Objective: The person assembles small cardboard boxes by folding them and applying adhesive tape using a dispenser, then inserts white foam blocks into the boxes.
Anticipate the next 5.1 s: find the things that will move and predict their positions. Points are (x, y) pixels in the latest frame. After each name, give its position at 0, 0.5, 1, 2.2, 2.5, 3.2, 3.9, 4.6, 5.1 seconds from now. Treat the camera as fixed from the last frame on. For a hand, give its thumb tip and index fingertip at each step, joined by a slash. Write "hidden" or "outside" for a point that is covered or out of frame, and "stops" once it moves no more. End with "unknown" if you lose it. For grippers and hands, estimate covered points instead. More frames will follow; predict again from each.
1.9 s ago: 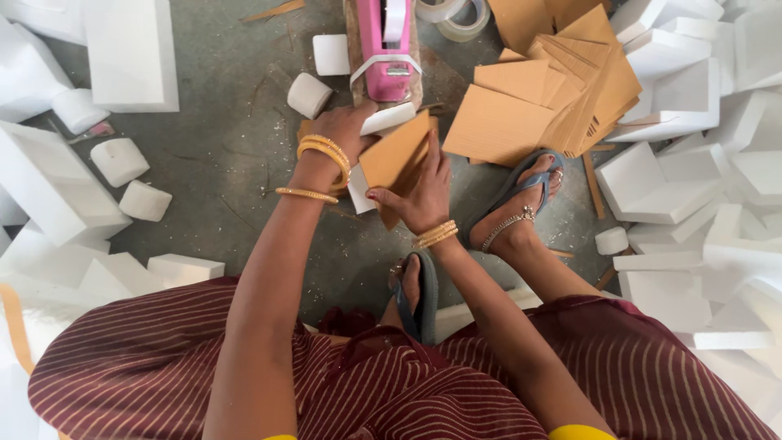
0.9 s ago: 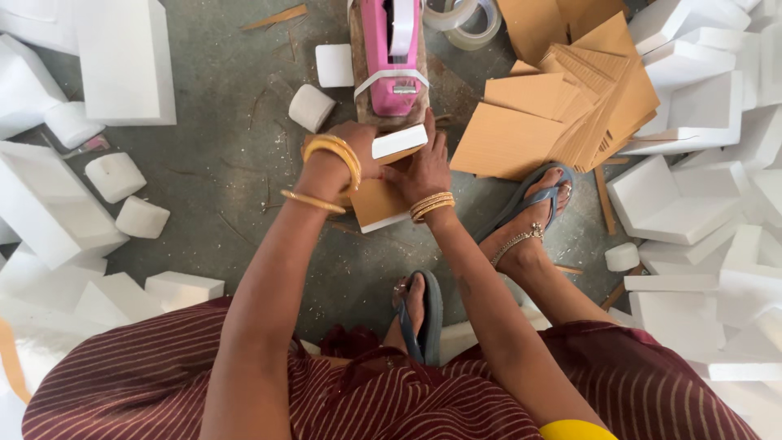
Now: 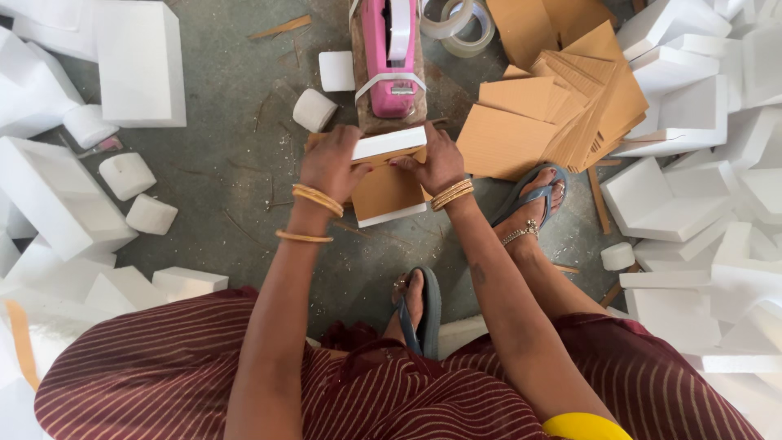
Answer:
white L-shaped foam piece: (389, 153) (383, 152) (384, 152) (400, 150) (404, 148) (403, 155) (400, 159) (407, 166) (404, 156)
left hand: (372, 168)/(357, 135) (376, 159)/(353, 136) (367, 161)/(356, 131) (387, 162)/(379, 136) (373, 159)/(381, 130) (376, 165)/(379, 142) (378, 166)/(383, 145) stops
right hand: (390, 163)/(412, 131) (386, 161)/(411, 127) (385, 160)/(417, 127) (402, 182)/(403, 180) (401, 163)/(410, 168) (442, 150)/(432, 108) (396, 123)/(409, 72) (396, 147)/(409, 89) (435, 117)/(437, 100)

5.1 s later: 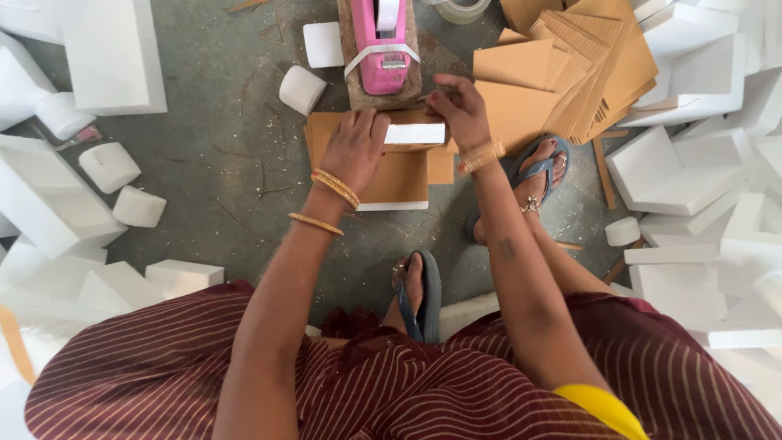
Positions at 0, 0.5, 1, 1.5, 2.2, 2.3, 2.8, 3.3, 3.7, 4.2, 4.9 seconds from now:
white L-shaped foam piece: (403, 141) (409, 131) (369, 120) (366, 135) (379, 131) (387, 129) (390, 132) (394, 127) (394, 125) (402, 121) (402, 138)
folded brown cardboard liner: (396, 174) (398, 168) (378, 153) (358, 163) (382, 146) (386, 146) (388, 149) (395, 141) (397, 139) (400, 137) (400, 155)
left hand: (381, 149)/(383, 123) (382, 144)/(383, 115) (343, 152)/(314, 131) (378, 194)/(368, 187) (377, 146)/(365, 106) (377, 147)/(362, 111) (369, 152)/(361, 118) (373, 143)/(365, 115) (367, 136)/(367, 115) (380, 143)/(373, 111) (369, 148)/(370, 132)
right hand: (435, 97)/(438, 78) (397, 149)/(418, 103) (405, 168)/(439, 133) (402, 171)/(413, 114) (402, 150)/(385, 108) (401, 148)/(402, 101) (400, 149)/(409, 115) (418, 54)/(408, 50) (407, 145)/(406, 139) (400, 141)/(408, 146) (445, 148)/(441, 140)

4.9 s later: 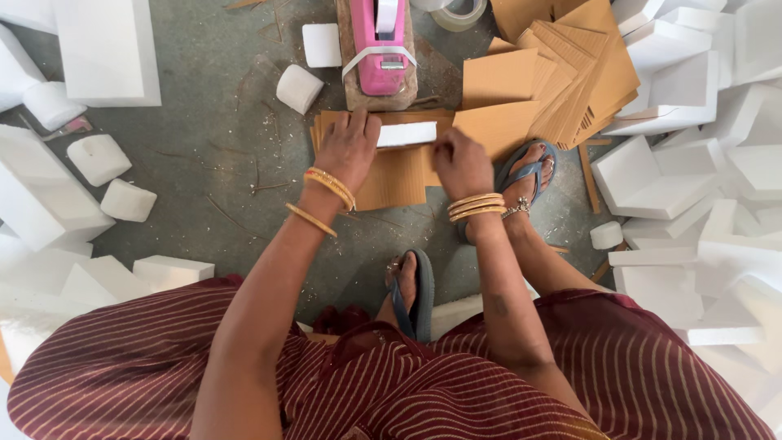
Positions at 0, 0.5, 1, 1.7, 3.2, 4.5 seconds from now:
white L-shaped foam piece: (401, 134) (398, 140) (401, 162) (405, 154) (370, 129) (388, 101)
folded brown cardboard liner: (398, 150) hidden hidden hidden (376, 150) (394, 126)
left hand: (368, 143)/(370, 127) (370, 147)/(373, 132) (373, 166)/(376, 151) (377, 155)/(381, 137) (360, 194)/(328, 143) (373, 116)/(355, 84)
right hand: (441, 145)/(438, 137) (390, 88)/(402, 48) (390, 125)/(391, 83) (400, 129)/(403, 92) (408, 163)/(418, 129) (396, 154)/(397, 152)

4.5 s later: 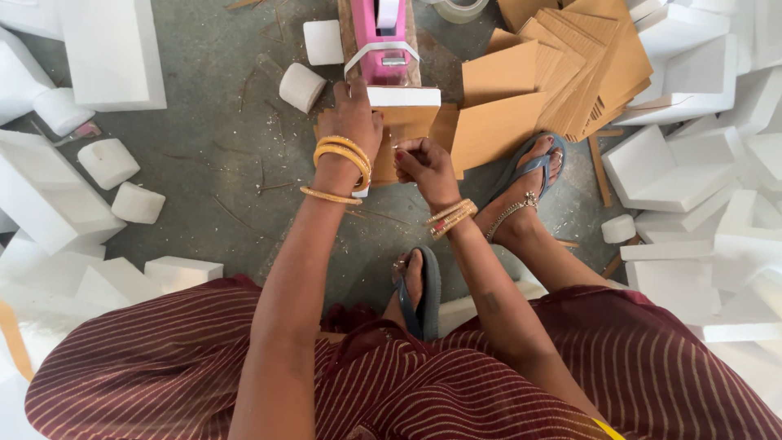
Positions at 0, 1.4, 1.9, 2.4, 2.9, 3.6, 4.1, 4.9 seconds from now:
white L-shaped foam piece: (391, 100) (391, 127) (393, 128) (403, 165) (365, 128) (392, 148) (405, 152) (427, 203)
folded brown cardboard liner: (397, 125) hidden hidden hidden (361, 171) (392, 148) (404, 173) (452, 227)
left hand: (376, 116)/(358, 83) (378, 142)/(368, 105) (382, 146)/(372, 109) (387, 172)/(390, 143) (348, 144)/(330, 117) (351, 146)/(349, 125) (370, 150)/(362, 117) (396, 171)/(389, 125)
right hand: (400, 153)/(401, 151) (393, 82)/(405, 38) (390, 83)/(405, 34) (397, 134)/(424, 72) (430, 99)/(430, 63) (413, 132)/(420, 100) (439, 165)/(439, 115) (465, 194)/(463, 133)

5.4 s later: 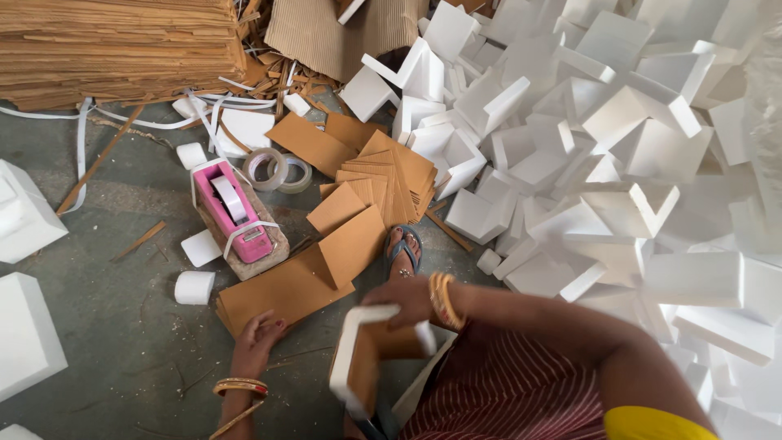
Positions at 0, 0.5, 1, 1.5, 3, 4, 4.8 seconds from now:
white L-shaped foam piece: hidden hidden hidden hidden (357, 237) (277, 300) (352, 345)
left hand: (278, 325)/(274, 313) (303, 334)/(293, 322) (352, 397)/(347, 385) (353, 392)/(346, 380) (291, 344)/(278, 342) (258, 353)/(235, 347) (264, 355)/(249, 356)

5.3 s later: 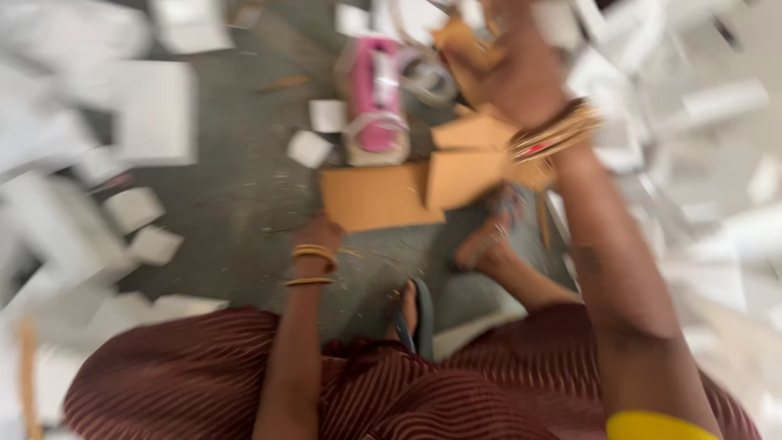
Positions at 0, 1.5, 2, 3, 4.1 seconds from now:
white L-shaped foam piece: hidden (399, 178) (393, 203) (402, 203) (391, 209)
left hand: (337, 227)/(328, 227) (333, 225)/(316, 213) (331, 222)/(315, 211) (332, 226)/(316, 213) (366, 226)/(351, 212)
right hand: (452, 57)/outside (425, 223)/(407, 195) (425, 242)/(400, 220) (384, 236)/(410, 185) (436, 185)/(449, 164)

